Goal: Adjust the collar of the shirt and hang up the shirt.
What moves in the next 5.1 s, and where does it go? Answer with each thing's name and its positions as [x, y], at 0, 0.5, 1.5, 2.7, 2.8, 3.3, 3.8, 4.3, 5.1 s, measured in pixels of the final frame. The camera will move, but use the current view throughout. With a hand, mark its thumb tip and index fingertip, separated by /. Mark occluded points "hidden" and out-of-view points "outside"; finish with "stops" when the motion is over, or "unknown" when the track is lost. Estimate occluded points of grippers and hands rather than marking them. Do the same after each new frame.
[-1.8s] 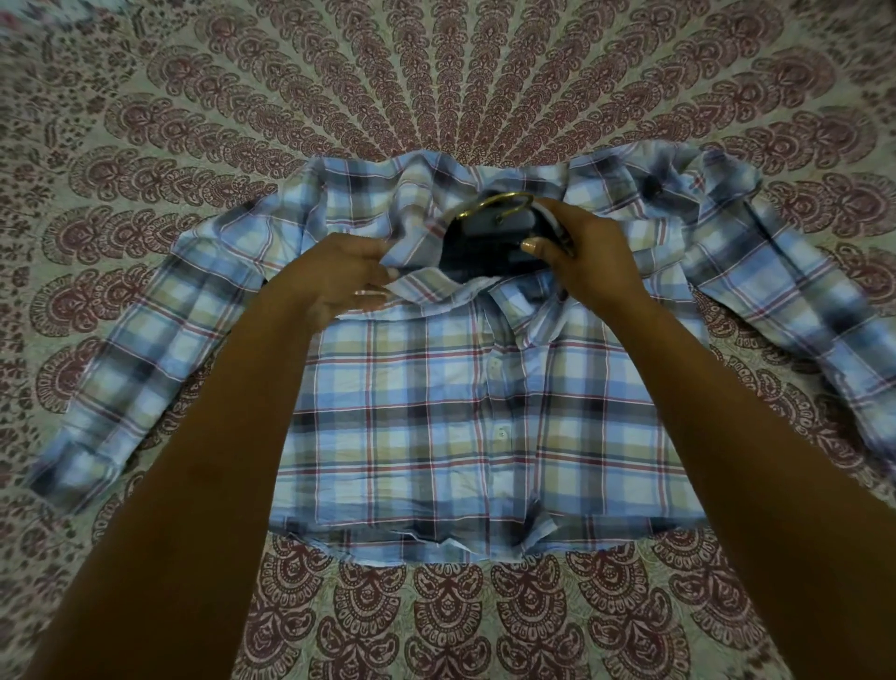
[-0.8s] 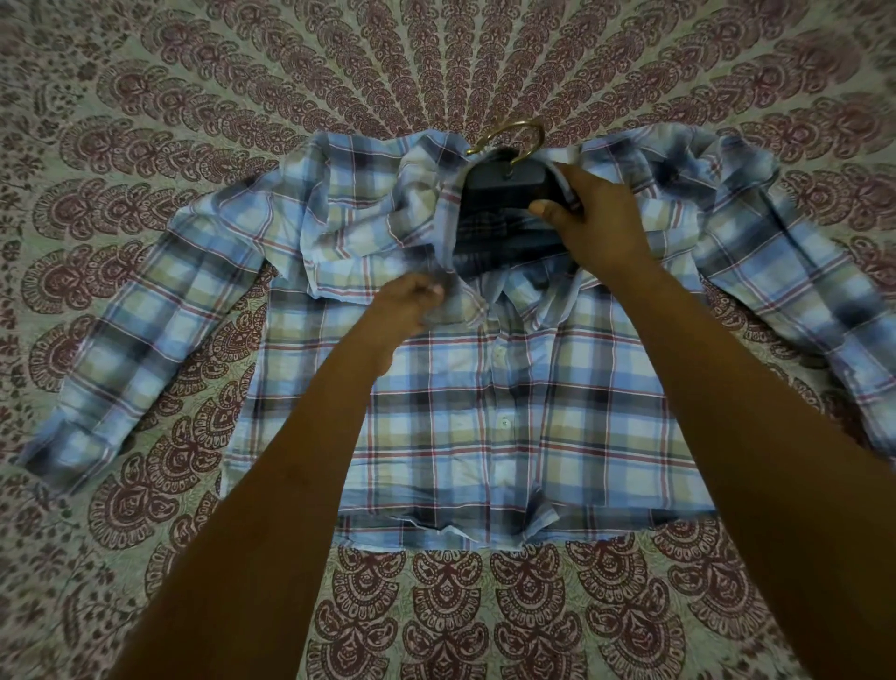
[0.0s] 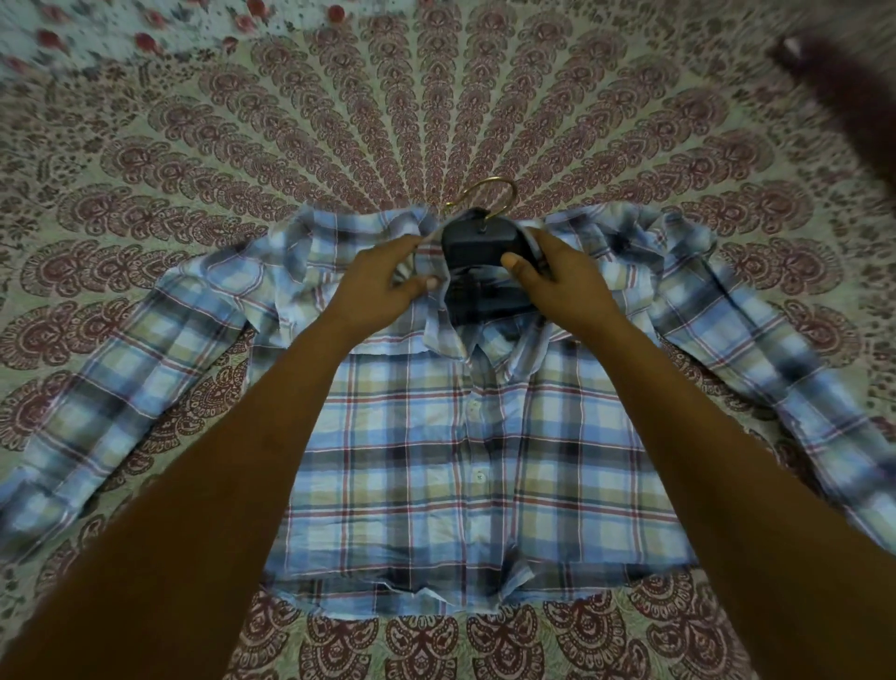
blue plaid shirt: [462, 414] [493, 600] hidden hidden hidden hidden hidden hidden hidden
black hanger with metal hook: [483, 243] outside hidden hidden hidden hidden hidden hidden hidden
left hand: [437, 278]/[427, 232] outside unknown
right hand: [505, 253]/[511, 234] outside unknown

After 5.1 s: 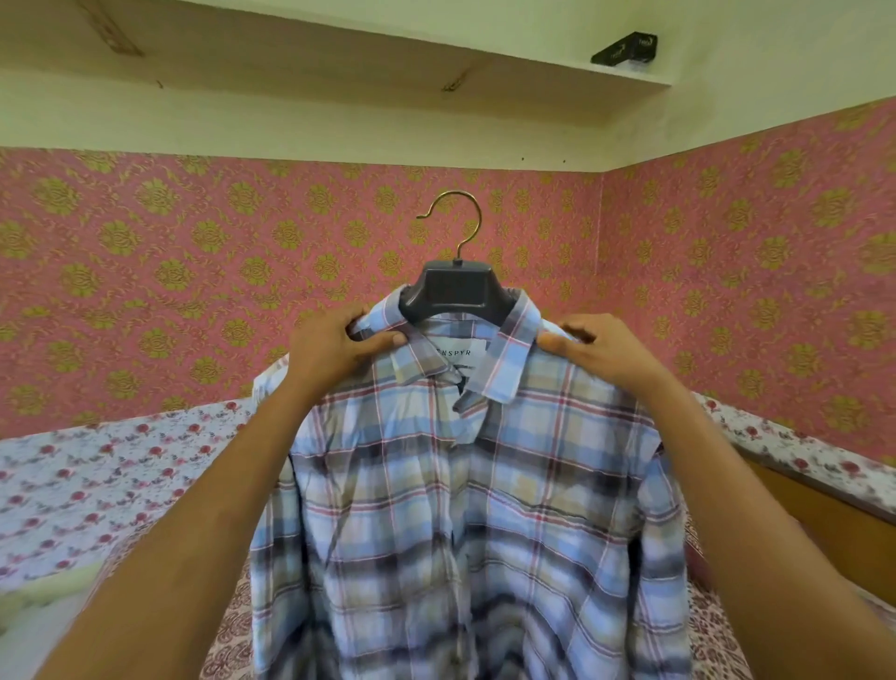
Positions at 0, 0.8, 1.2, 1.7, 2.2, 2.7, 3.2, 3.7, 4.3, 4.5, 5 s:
blue plaid shirt: [462, 522] [464, 526] [470, 527] [459, 523] [484, 559] outside hidden hidden hidden hidden hidden
black hanger with metal hook: [458, 287] [439, 289] [466, 293] [463, 295] [517, 299] outside hidden hidden hidden hidden hidden
left hand: [407, 329]/[368, 341] [395, 339]/[351, 347] [420, 341]/[368, 349] [405, 340]/[369, 350] [448, 349]/[411, 356] outside/[824, 433] unknown
right hand: [538, 334]/[559, 358] [639, 348]/[668, 385] [499, 362]/[526, 299] [505, 344]/[562, 357] [556, 357]/[645, 383] unknown

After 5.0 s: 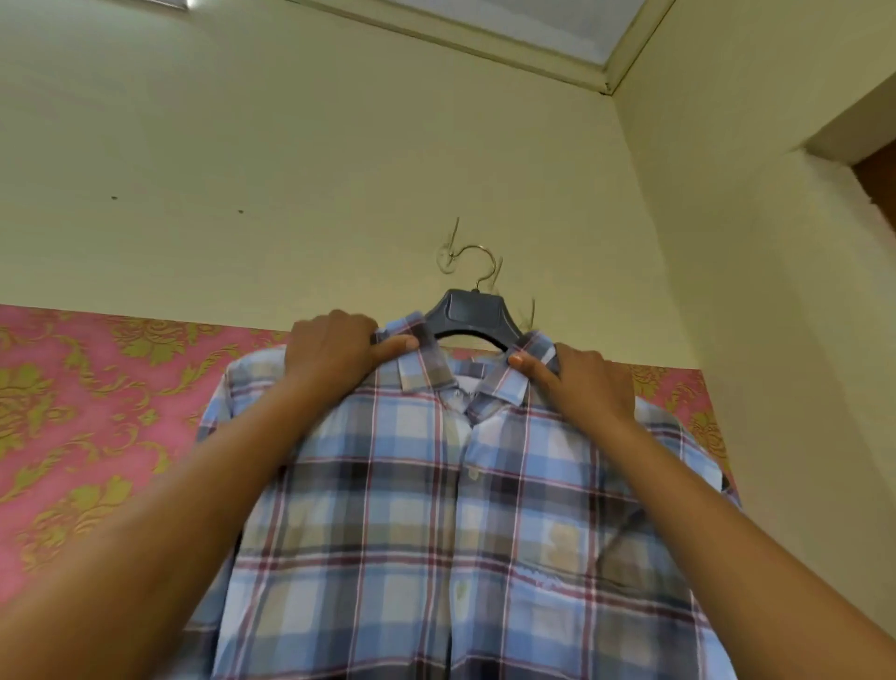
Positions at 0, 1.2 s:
blue plaid shirt: [459, 533] [430, 444]
black hanger with metal hook: [473, 313] [442, 285]
left hand: [417, 337]/[360, 357] [400, 290]/[351, 306]
right hand: [510, 355]/[558, 383] [470, 302]/[511, 324]

